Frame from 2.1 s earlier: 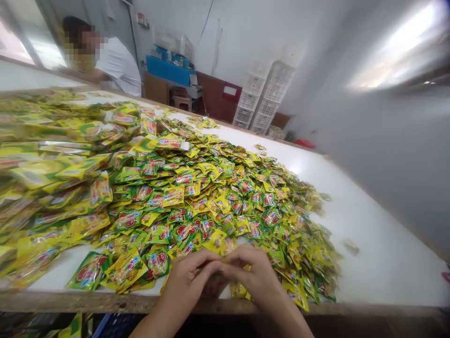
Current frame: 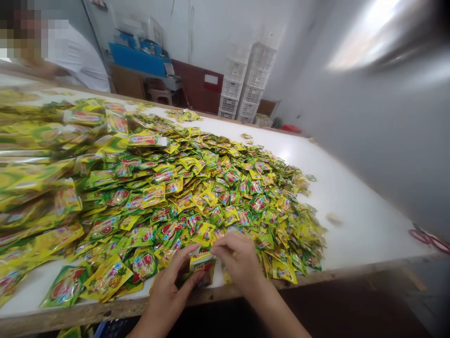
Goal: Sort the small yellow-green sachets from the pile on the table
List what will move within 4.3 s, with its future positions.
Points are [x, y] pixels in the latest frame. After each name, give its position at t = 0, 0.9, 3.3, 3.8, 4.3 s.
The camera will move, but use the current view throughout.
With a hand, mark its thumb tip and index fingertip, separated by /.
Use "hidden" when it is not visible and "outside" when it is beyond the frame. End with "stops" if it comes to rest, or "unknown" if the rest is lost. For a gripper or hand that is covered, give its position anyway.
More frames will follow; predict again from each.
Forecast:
small yellow-green carton: [202, 268] [202, 272] [190, 265] hidden hidden
small yellow-green carton: hidden hidden hidden [51, 205] [78, 190]
small green sachet: hidden hidden [225, 200] [226, 210] [228, 224]
left hand: [201, 270]/[199, 247] [198, 273]/[205, 255] [185, 260]/[195, 256] [45, 209]/[30, 206] [100, 198]/[79, 198]
right hand: [214, 248]/[213, 252] [216, 263]/[210, 267] [231, 214]/[224, 215] unknown

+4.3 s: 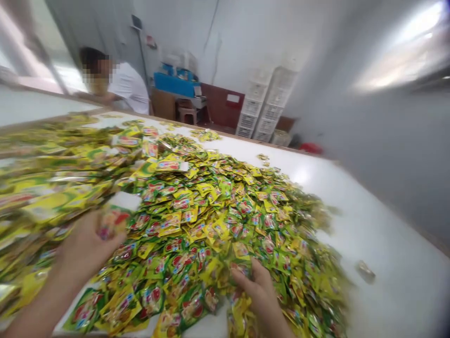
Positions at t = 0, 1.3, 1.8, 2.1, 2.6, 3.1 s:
small yellow-green carton: [117, 216] [219, 293] [212, 298] [210, 300] stops
small green sachet: [240, 269] [228, 284] hidden hidden hidden hidden
left hand: [132, 225]/[116, 222] [223, 308]/[224, 291] [220, 309]/[222, 296] [218, 310]/[221, 292] [214, 310]/[218, 284] [216, 311]/[219, 290]
right hand: [236, 270]/[235, 264] [230, 291]/[224, 276] [211, 297]/[211, 296] [222, 294]/[209, 290] [225, 278]/[220, 283] [206, 325]/[209, 308]

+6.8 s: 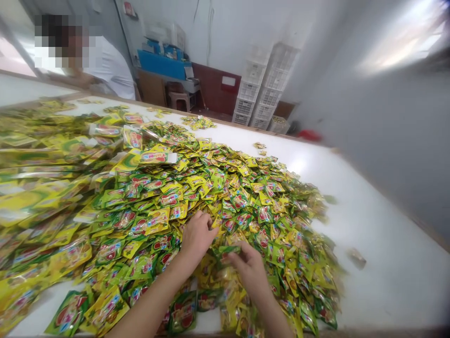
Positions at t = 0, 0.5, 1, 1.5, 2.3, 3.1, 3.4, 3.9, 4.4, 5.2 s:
small yellow-green carton: hidden hidden hidden [93, 226] [200, 279] [199, 296] [199, 297] [204, 304] [200, 313] [200, 309]
small green sachet: [231, 250] [201, 252] hidden hidden [216, 269] hidden hidden hidden hidden hidden
left hand: [217, 226]/[211, 226] [199, 264]/[199, 250] [101, 239]/[106, 237] [68, 234]/[76, 221] [206, 296]/[211, 274] [209, 307]/[212, 288] [208, 313]/[211, 287] [200, 296]/[209, 283] [201, 302]/[204, 294] [200, 297]/[207, 291]
right hand: [229, 252]/[228, 249] [206, 254]/[206, 254] unknown

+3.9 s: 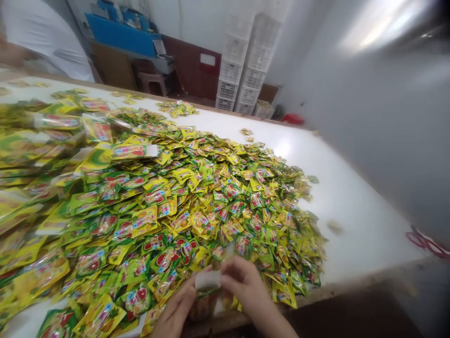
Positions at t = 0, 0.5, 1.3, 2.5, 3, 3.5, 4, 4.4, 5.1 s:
small yellow-green carton: [206, 293] [203, 302] [203, 299] [136, 306] hidden hidden hidden hidden hidden
small yellow-green carton: outside outside outside outside outside outside outside [154, 278] [204, 276]
small green sachet: hidden hidden hidden [245, 237] hidden hidden hidden [228, 232] [210, 265]
left hand: [201, 286]/[209, 273] [203, 293]/[205, 284] [201, 288]/[208, 281] [164, 306]/[160, 278] unknown
right hand: [219, 278]/[223, 273] [208, 301]/[207, 290] [210, 282]/[209, 279] [244, 241]/[239, 240] unknown

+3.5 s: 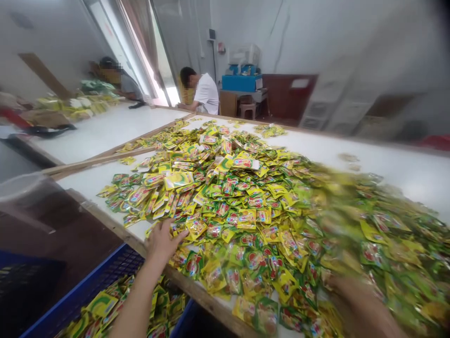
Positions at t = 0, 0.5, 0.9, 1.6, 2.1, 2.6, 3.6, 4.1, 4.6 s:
small yellow-green carton: [153, 231] [161, 228] [251, 264] [289, 294] [285, 298] [282, 309] [284, 315] hidden hidden
small green sachet: hidden hidden [336, 265] [307, 287] hidden hidden hidden hidden hidden
right hand: [332, 291]/[326, 284] [329, 292]/[325, 284] [331, 269]/[328, 260] [312, 291]/[310, 284] [309, 295]/[311, 291] [298, 297]/[291, 291] [303, 301]/[294, 300] [297, 240]/[288, 232] [273, 249]/[275, 244]

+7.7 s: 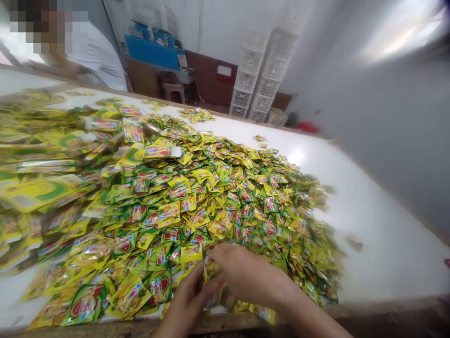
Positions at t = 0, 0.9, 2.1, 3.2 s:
small yellow-green carton: [213, 279] [211, 290] [211, 294] [212, 280]
left hand: [216, 282]/[218, 261] [208, 285]/[217, 264] [204, 291]/[211, 277] [207, 297]/[213, 281]
right hand: [226, 271]/[217, 266] [214, 279]/[216, 275] [212, 292]/[211, 282] [218, 295]/[211, 284]

